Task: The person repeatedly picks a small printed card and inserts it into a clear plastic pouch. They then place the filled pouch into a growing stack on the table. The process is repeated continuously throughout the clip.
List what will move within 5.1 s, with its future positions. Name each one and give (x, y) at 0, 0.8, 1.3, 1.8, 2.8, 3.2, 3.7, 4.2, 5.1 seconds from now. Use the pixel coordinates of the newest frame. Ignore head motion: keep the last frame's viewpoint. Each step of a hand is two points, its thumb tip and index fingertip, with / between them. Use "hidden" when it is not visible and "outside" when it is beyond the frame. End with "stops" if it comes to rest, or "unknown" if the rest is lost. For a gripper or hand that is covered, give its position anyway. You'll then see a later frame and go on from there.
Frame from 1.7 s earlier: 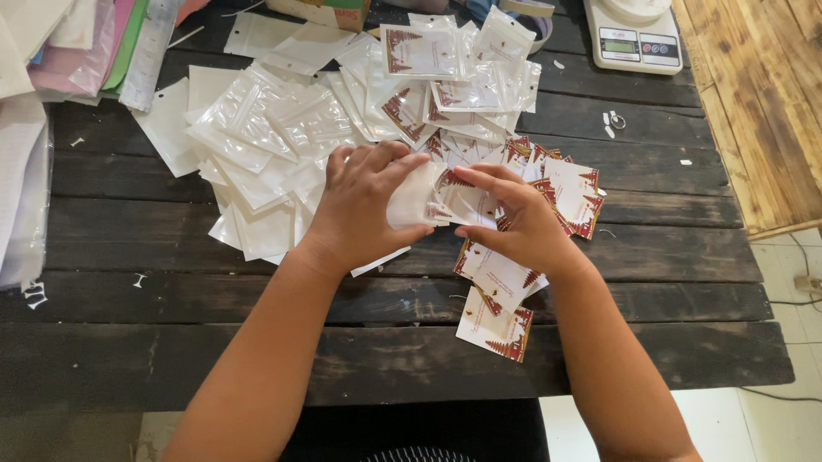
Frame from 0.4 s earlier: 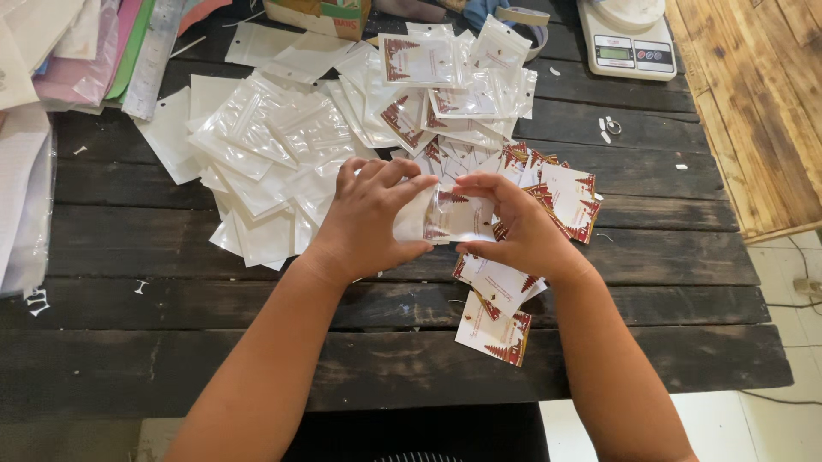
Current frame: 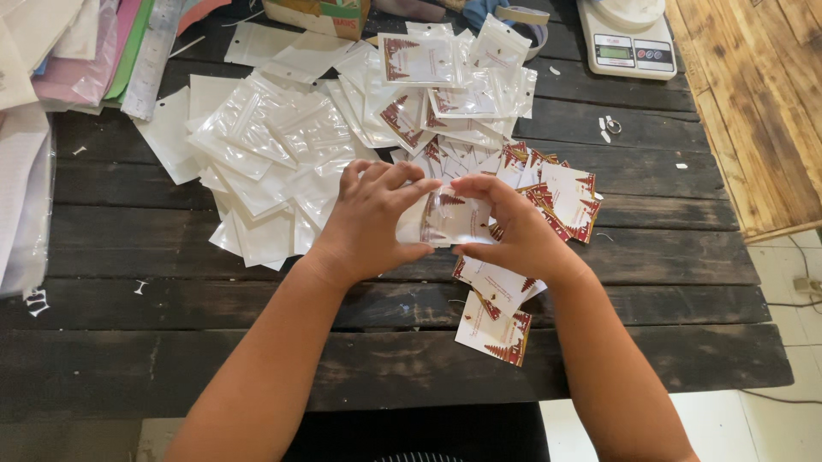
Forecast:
clear plastic zip pouch with white back: (414, 216) (422, 206) (415, 191) (415, 193) (416, 190) (416, 190) (418, 193) stops
small white card with red temple print: (459, 217) (441, 207) (451, 196) (451, 196) (451, 194) (448, 191) (449, 196) (445, 198) (439, 198)
left hand: (424, 257)/(434, 187) (433, 249)/(437, 168) (409, 197)/(380, 157) (430, 199)/(403, 179) (433, 196)/(408, 177) (432, 196)/(408, 179) (435, 202)/(413, 182) stops
right hand: (456, 256)/(454, 185) (463, 207)/(453, 191) (477, 197)/(470, 185) (471, 202)/(464, 182) (473, 198)/(478, 192) (471, 193)/(480, 192) (468, 201)/(461, 192) (469, 202)/(469, 196) (458, 206)/(454, 201)

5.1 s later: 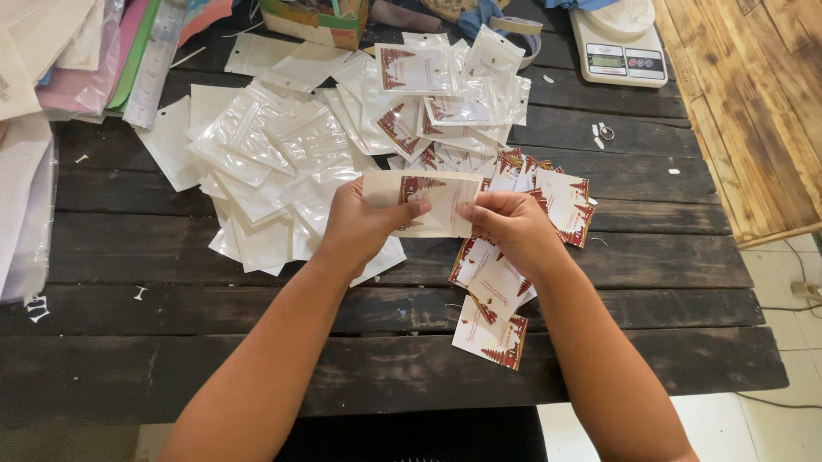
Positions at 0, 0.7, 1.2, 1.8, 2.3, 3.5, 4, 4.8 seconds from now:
clear plastic zip pouch with white back: (420, 203) (435, 195) (441, 200) (447, 206) (450, 211) (444, 179) (467, 211) (443, 231)
small white card with red temple print: (437, 204) (440, 195) (438, 199) (439, 203) (436, 208) (430, 183) (465, 224) (441, 241)
left hand: (438, 210)/(417, 191) (414, 184)/(412, 188) (423, 191)/(421, 191) (429, 197)/(428, 201) (431, 202)/(432, 202) (408, 179)/(418, 182) (472, 226)/(468, 219) (439, 207)/(433, 205)
right hand: (456, 211)/(452, 206) (466, 200)/(460, 197) (462, 211)/(461, 198) (459, 217)/(455, 197) (448, 216)/(448, 201) (478, 194)/(469, 185) (481, 182)/(475, 190) (447, 196)/(447, 204)

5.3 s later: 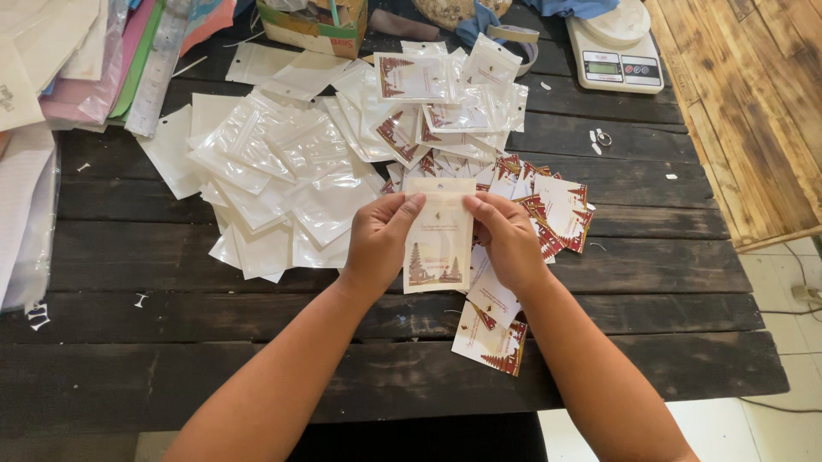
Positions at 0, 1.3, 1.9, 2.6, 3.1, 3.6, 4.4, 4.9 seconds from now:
clear plastic zip pouch with white back: (438, 235) (481, 138) (465, 137) stops
small white card with red temple print: (437, 248) (468, 134) (454, 140) stops
clear plastic zip pouch with white back: (330, 207) (330, 207) (360, 198) (373, 187) (417, 198) (420, 211) (410, 200) (420, 207)
left hand: (421, 194)/(434, 198) (360, 174)/(339, 151) (378, 207)/(343, 158) (389, 213)/(354, 144) (436, 234)/(427, 171) (441, 218)/(431, 214) (436, 229)/(427, 232) (426, 243)/(437, 167)
right hand: (466, 195)/(448, 195) (507, 175)/(504, 177) (503, 176)/(505, 145) (467, 194)/(475, 148) (458, 202)/(453, 196) (440, 224)/(446, 217) (456, 214)/(463, 207) (453, 215)/(456, 204)

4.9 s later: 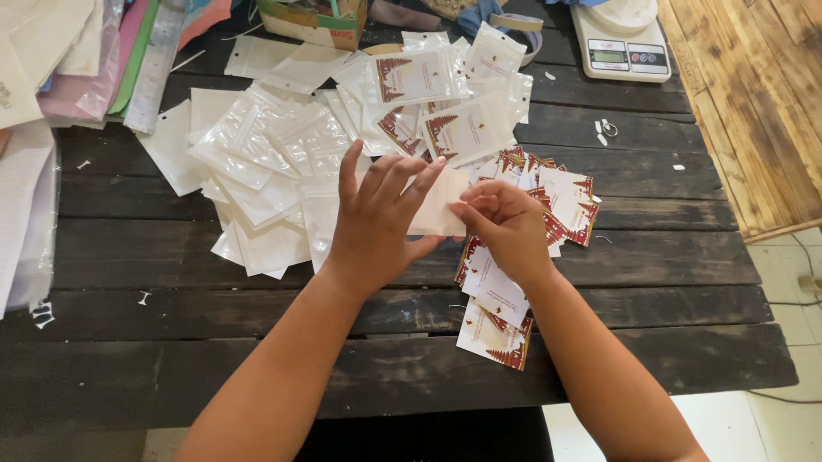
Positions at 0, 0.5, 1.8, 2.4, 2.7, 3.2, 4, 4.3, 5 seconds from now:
clear plastic zip pouch with white back: (426, 201) (426, 213) (415, 204) (417, 206) (429, 214) (427, 216) (423, 214) (422, 214) (431, 237)
small white card with red temple print: hidden hidden (527, 211) (527, 211) (523, 144) (460, 169) (459, 175) (459, 180) (477, 210)
left hand: (431, 238)/(441, 161) (436, 247)/(447, 181) (433, 236)/(425, 171) (440, 238)/(428, 172) (462, 253)/(446, 182) (458, 245)/(448, 187) (454, 236)/(446, 186) (454, 242)/(443, 188) (452, 281)/(452, 215)
right hand: (458, 209)/(461, 198) (466, 218)/(441, 210) (520, 225)/(531, 195) (531, 189)/(544, 181) (534, 172)/(543, 154) (494, 183)/(468, 198) (491, 184)/(464, 195) (474, 200)/(466, 194) (477, 209)/(474, 199)

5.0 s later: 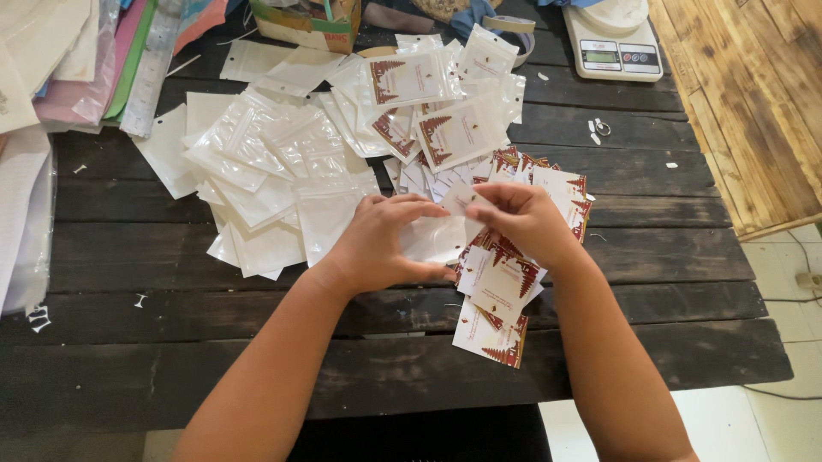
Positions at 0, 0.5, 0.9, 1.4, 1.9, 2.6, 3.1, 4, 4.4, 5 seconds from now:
clear plastic zip pouch with white back: (426, 236) (403, 203) (399, 195) (400, 196) (403, 208) (406, 209) (406, 211) (406, 210) (409, 214) (412, 203)
small white card with red temple print: (473, 209) (482, 170) (462, 191) (460, 198) (457, 207) (458, 207) (457, 208) (449, 206) (451, 211) (463, 201)
left hand: (447, 280)/(447, 214) (432, 239)/(414, 170) (426, 236)/(405, 162) (417, 237)/(406, 159) (418, 242)/(418, 169) (424, 246)/(419, 173) (426, 245)/(419, 175) (423, 246)/(419, 172) (434, 255)/(426, 179) (417, 201)/(397, 171)
right hand: (472, 208)/(469, 198) (492, 181)/(503, 154) (474, 204)/(481, 168) (473, 214)/(471, 175) (470, 216)/(464, 181) (466, 220)/(463, 181) (458, 219)/(459, 180) (463, 201)/(455, 171) (457, 207)/(448, 184) (466, 195)/(464, 171)

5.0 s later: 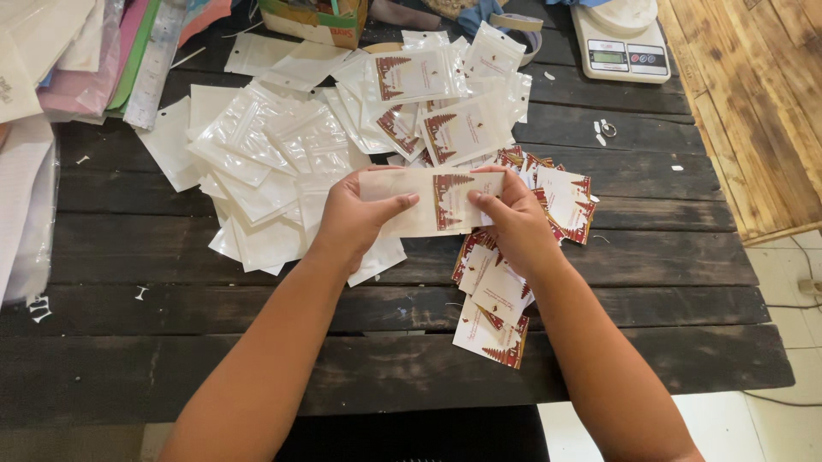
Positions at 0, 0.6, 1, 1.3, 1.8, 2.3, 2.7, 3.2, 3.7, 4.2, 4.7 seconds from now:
clear plastic zip pouch with white back: (416, 201) (435, 157) (398, 159) (396, 157) (397, 158) (398, 161) (400, 167) (408, 171) (412, 174) stops
small white card with red temple print: (467, 200) (490, 176) (453, 177) (453, 176) (454, 177) (453, 178) (455, 180) (467, 187) (469, 190) (469, 191) (458, 188)
left hand: (421, 200)/(402, 169) (411, 178)/(403, 174) (423, 183)/(408, 195) (424, 184)/(406, 196) (422, 187)/(411, 193) (425, 190)/(415, 198) (427, 192)/(418, 202) (437, 197)/(424, 206) (443, 198)/(430, 208) (445, 201)/(432, 217) (441, 199)/(426, 212)
right hand: (471, 194)/(469, 170) (500, 174)/(505, 154) (480, 183)/(479, 176) (478, 184)/(484, 181) (477, 184)/(482, 184) (477, 184)/(481, 185) (479, 185)/(484, 185) (467, 195)/(467, 180) (459, 198)/(464, 177) (464, 196)/(465, 179) (469, 189)/(465, 179)

